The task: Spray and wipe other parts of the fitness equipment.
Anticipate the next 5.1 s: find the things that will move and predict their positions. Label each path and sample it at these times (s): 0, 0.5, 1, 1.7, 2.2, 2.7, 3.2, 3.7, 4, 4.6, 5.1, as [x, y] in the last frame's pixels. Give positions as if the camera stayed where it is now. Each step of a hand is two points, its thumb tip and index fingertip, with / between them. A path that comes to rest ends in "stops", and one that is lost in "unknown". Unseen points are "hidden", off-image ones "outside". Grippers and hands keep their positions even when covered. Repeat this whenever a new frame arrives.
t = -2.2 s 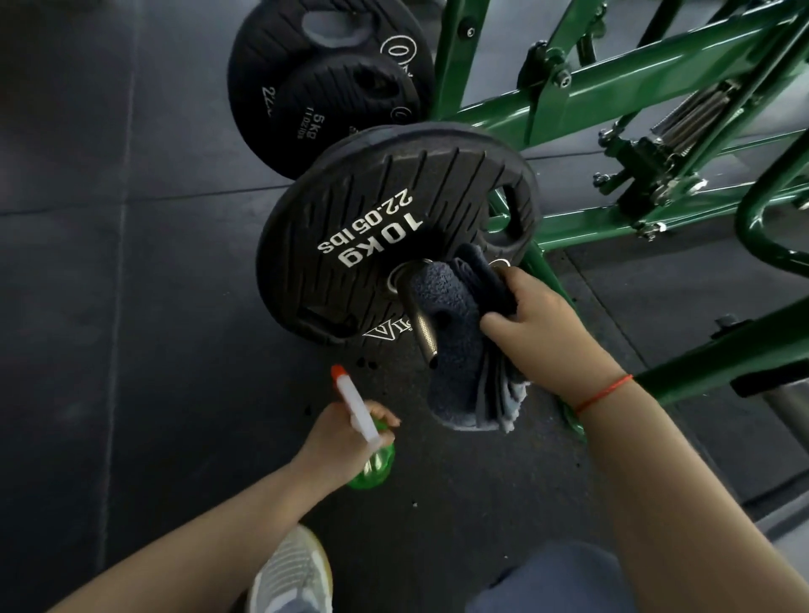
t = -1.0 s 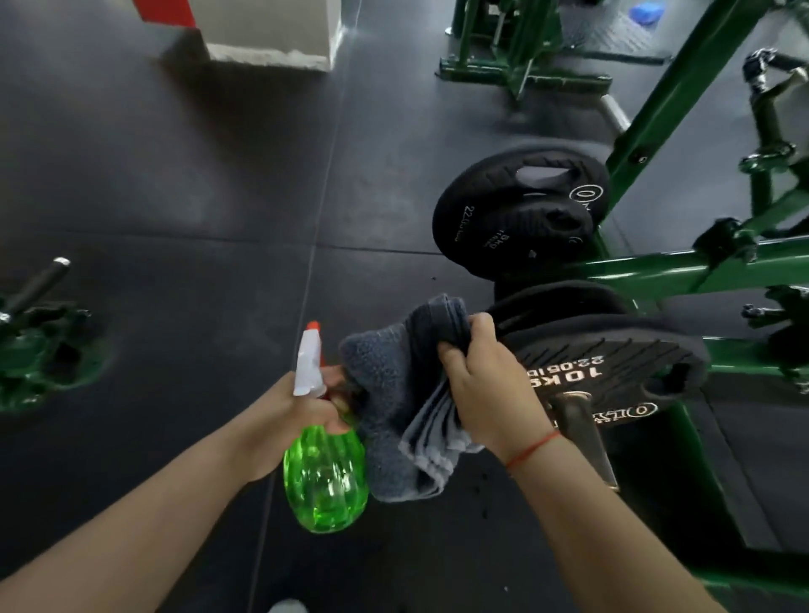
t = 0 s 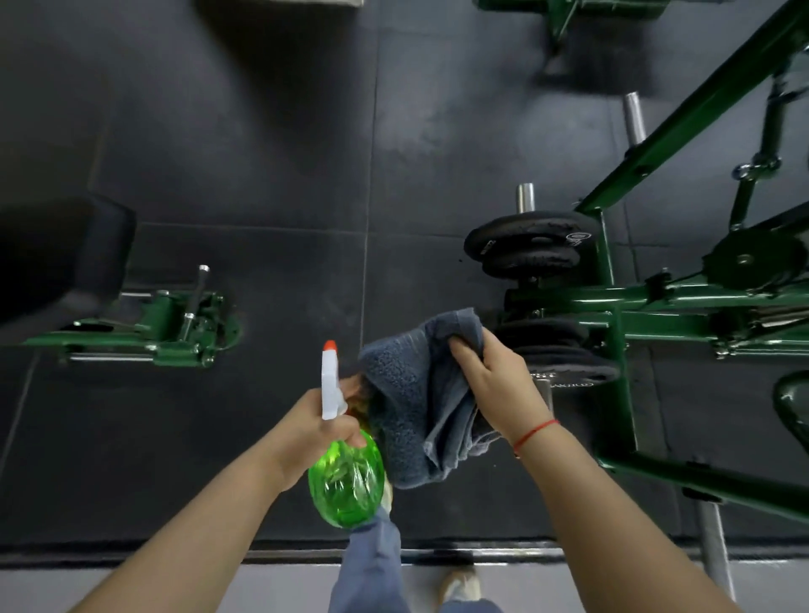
green spray bottle: [343, 455] [395, 386] [685, 217] outside outside [762, 136] [612, 158] [519, 226] [497, 257] [507, 273] [558, 277]
blue-gray towel: [420, 394] [497, 348] [760, 190] [794, 174] [747, 215] [708, 250] [588, 312] [500, 299] [491, 326] [549, 347] [546, 348]
left hand: [363, 443]/[391, 392] [413, 358]/[467, 257] [730, 177]/[754, 115] outside outside [795, 158]/outside [618, 186]/[653, 202] [526, 251]/[541, 263] [505, 279]/[511, 285] [516, 294]/[530, 299] [569, 287]/[575, 300]
right hand: [453, 337]/[447, 337] [526, 363]/[514, 278] [718, 236]/[739, 128] [737, 165]/[747, 175] [734, 158]/[717, 154] [673, 221]/[679, 240] [587, 305]/[593, 338] [500, 295]/[499, 322] [492, 321]/[496, 347] [527, 337]/[553, 360] [532, 345]/[558, 342]

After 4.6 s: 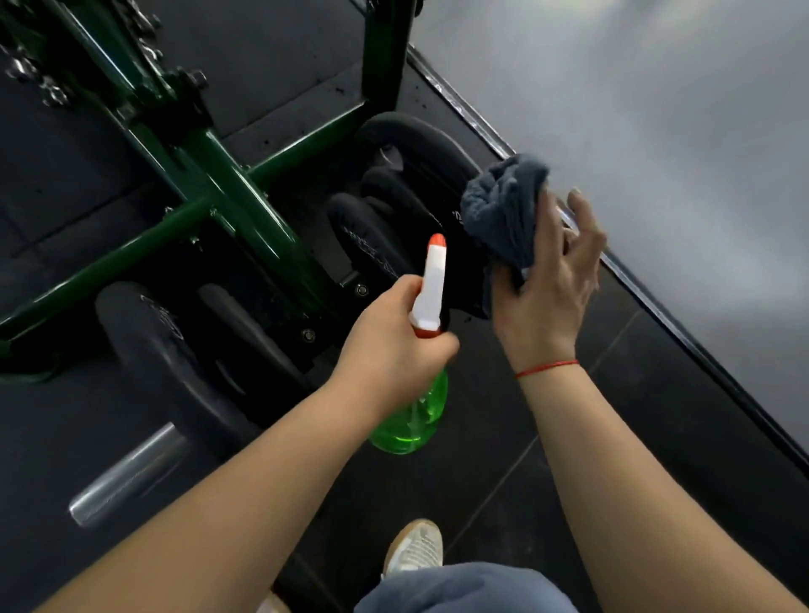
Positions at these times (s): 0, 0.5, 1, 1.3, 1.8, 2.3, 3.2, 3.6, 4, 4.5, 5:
green spray bottle: [417, 386] [328, 291] [315, 300] [321, 292] [323, 298] [317, 295] [321, 295] [328, 305] [326, 311] [328, 310] [330, 324]
blue-gray towel: [506, 215] [485, 225] [437, 215] [436, 242] [436, 251] [434, 229] [481, 242] [482, 268] [421, 217] [489, 339] [470, 294]
large black 10 kg weight plate: [436, 177] [436, 177] [436, 177] [436, 177] [436, 177] [436, 177] [436, 177] [436, 177] [447, 226] [456, 231] [449, 234]
left hand: [446, 337]/[440, 306] [366, 252]/[355, 233] [349, 267]/[344, 242] [362, 273]/[346, 232] [364, 276]/[354, 245] [359, 269]/[354, 232] [360, 271]/[361, 233] [371, 283]/[375, 246] [372, 284]/[354, 269] [373, 294]/[382, 258] [374, 321]/[397, 272]
right hand: [503, 264]/[545, 190] [483, 252]/[454, 214] [437, 248]/[429, 192] [437, 239]/[440, 187] [447, 275]/[445, 229] [432, 249]/[419, 204] [485, 263]/[505, 202] [489, 300]/[478, 258] [428, 233]/[429, 169] [491, 339]/[497, 312] [475, 323]/[497, 282]

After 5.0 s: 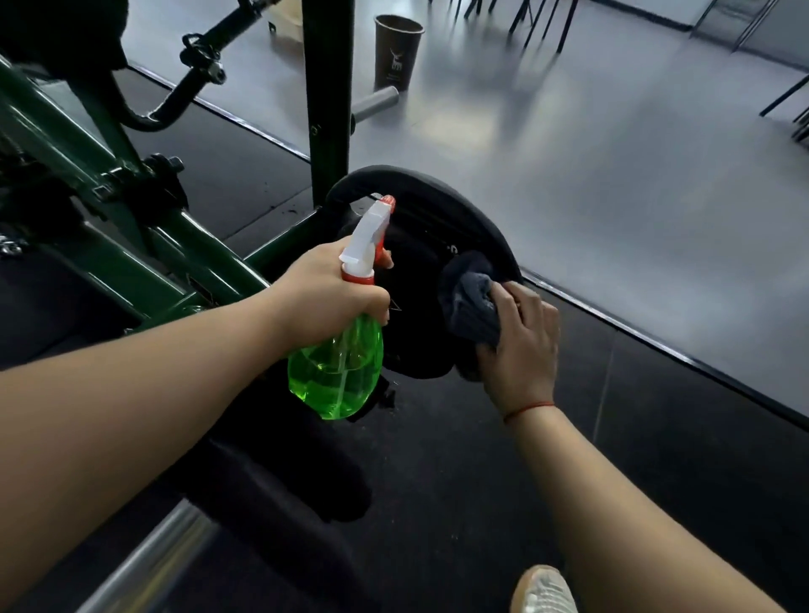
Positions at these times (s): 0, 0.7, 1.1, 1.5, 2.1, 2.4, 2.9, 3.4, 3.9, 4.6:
green spray bottle: [341, 339] [345, 338] [361, 347] [359, 351] [382, 361] [380, 375] [383, 389] [381, 358] [382, 360] [386, 352]
blue-gray towel: [470, 306] [502, 359] [487, 304] [531, 337] [500, 318] [526, 290] [577, 338] [500, 272] [491, 373] [487, 352]
large black 10 kg weight plate: [432, 259] [441, 264] [450, 261] [457, 261] [472, 255] stops
left hand: [391, 315]/[400, 272] [393, 319]/[417, 256] [412, 328]/[429, 274] [401, 330]/[421, 281] [432, 342]/[444, 305] [432, 352]/[443, 322] [431, 362]/[425, 353] [424, 327]/[420, 311] [424, 328]/[433, 300] [434, 321]/[431, 297]
right hand: [484, 334]/[492, 285] [506, 358]/[516, 332] [486, 316]/[490, 269] [537, 343]/[545, 300] [503, 332]/[509, 286] [536, 297]/[543, 261] [579, 344]/[600, 305] [493, 304]/[476, 262] [498, 380]/[500, 345] [472, 360]/[499, 332]

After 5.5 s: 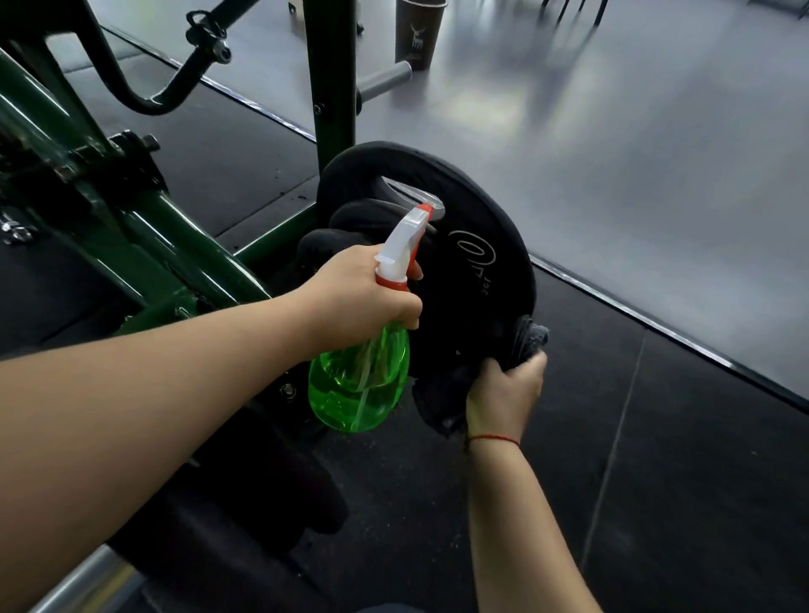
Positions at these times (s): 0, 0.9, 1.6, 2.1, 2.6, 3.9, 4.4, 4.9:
green spray bottle: [364, 354] [359, 345] [301, 307] [285, 295] [304, 286] [454, 477] [472, 531] [444, 501]
blue-gray towel: [478, 377] [488, 240] [461, 283] [401, 239] [368, 213] [419, 265] [451, 304] [337, 258]
small black 5 kg weight plate: [331, 255] [331, 255] [331, 255] [331, 255] [331, 255] [331, 255] [331, 255] [391, 334]
left hand: [414, 320]/[420, 292] [420, 318]/[422, 284] [366, 253]/[350, 253] [347, 239]/[331, 244] [347, 230]/[316, 226] [445, 393]/[426, 399] [462, 449]/[447, 453] [447, 437]/[412, 413]
right hand: [490, 353]/[511, 343] [497, 277]/[535, 211] [462, 295]/[480, 253] [422, 237]/[414, 168] [379, 235]/[393, 203] [414, 263]/[434, 228] [440, 277]/[444, 223] [360, 297]/[325, 217]

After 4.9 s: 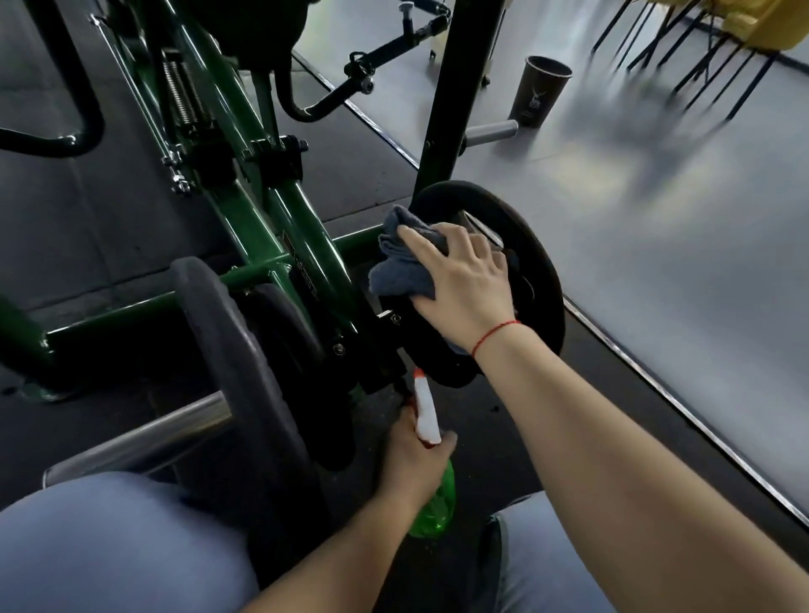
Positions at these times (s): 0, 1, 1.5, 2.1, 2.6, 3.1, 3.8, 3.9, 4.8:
green spray bottle: [431, 478] [411, 496] hidden hidden [381, 500] stops
blue-gray towel: [407, 259] [476, 409] [439, 369] [448, 422] [457, 394] [439, 336] [470, 415] [458, 392] [446, 359]
small black 5 kg weight plate: [430, 322] [427, 311] [422, 306] [422, 306] [413, 304] [414, 293] [412, 299] [406, 299] [396, 298]
left hand: [450, 433]/[428, 406] [411, 462]/[386, 439] [460, 372]/[455, 362] [427, 389]/[417, 408] [454, 383]/[463, 377] [461, 348]/[429, 324] [446, 383]/[441, 386] [459, 379]/[438, 367] [457, 339]/[433, 345]
right hand: [415, 294]/[408, 227] [458, 411]/[495, 375] [442, 399]/[454, 358] [492, 359]/[490, 322] [465, 337]/[473, 292] [483, 320]/[466, 303] [478, 302]/[470, 277] [464, 295]/[458, 278] [415, 255]/[410, 254]

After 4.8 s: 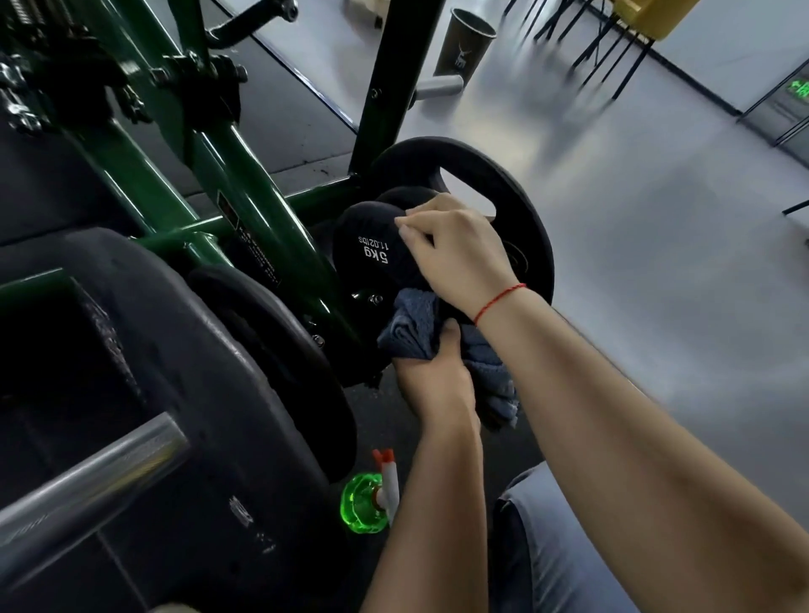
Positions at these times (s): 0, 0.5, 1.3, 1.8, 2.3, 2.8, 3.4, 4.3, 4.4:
blue-gray towel: [436, 341] [437, 320] [416, 340] [427, 310] [409, 298] [423, 275] [410, 272] [482, 233] [471, 223]
small black 5 kg weight plate: [389, 278] [390, 269] [389, 279] [389, 273] [388, 265] [387, 268] [386, 268] [373, 256] [373, 256]
left hand: [450, 320]/[417, 326] [451, 310]/[427, 294] [445, 339]/[427, 339] [448, 316]/[430, 288] [429, 315]/[384, 286] [443, 290]/[412, 256] [416, 295]/[403, 279] [354, 234]/[440, 204] [359, 252]/[427, 225]
right hand: [406, 225]/[396, 223] [473, 280]/[456, 281] [436, 263]/[412, 230] [453, 256]/[434, 247] [444, 252]/[439, 230] [474, 296]/[465, 273] [471, 301]/[459, 260] [440, 213]/[452, 169] [443, 189]/[447, 147]

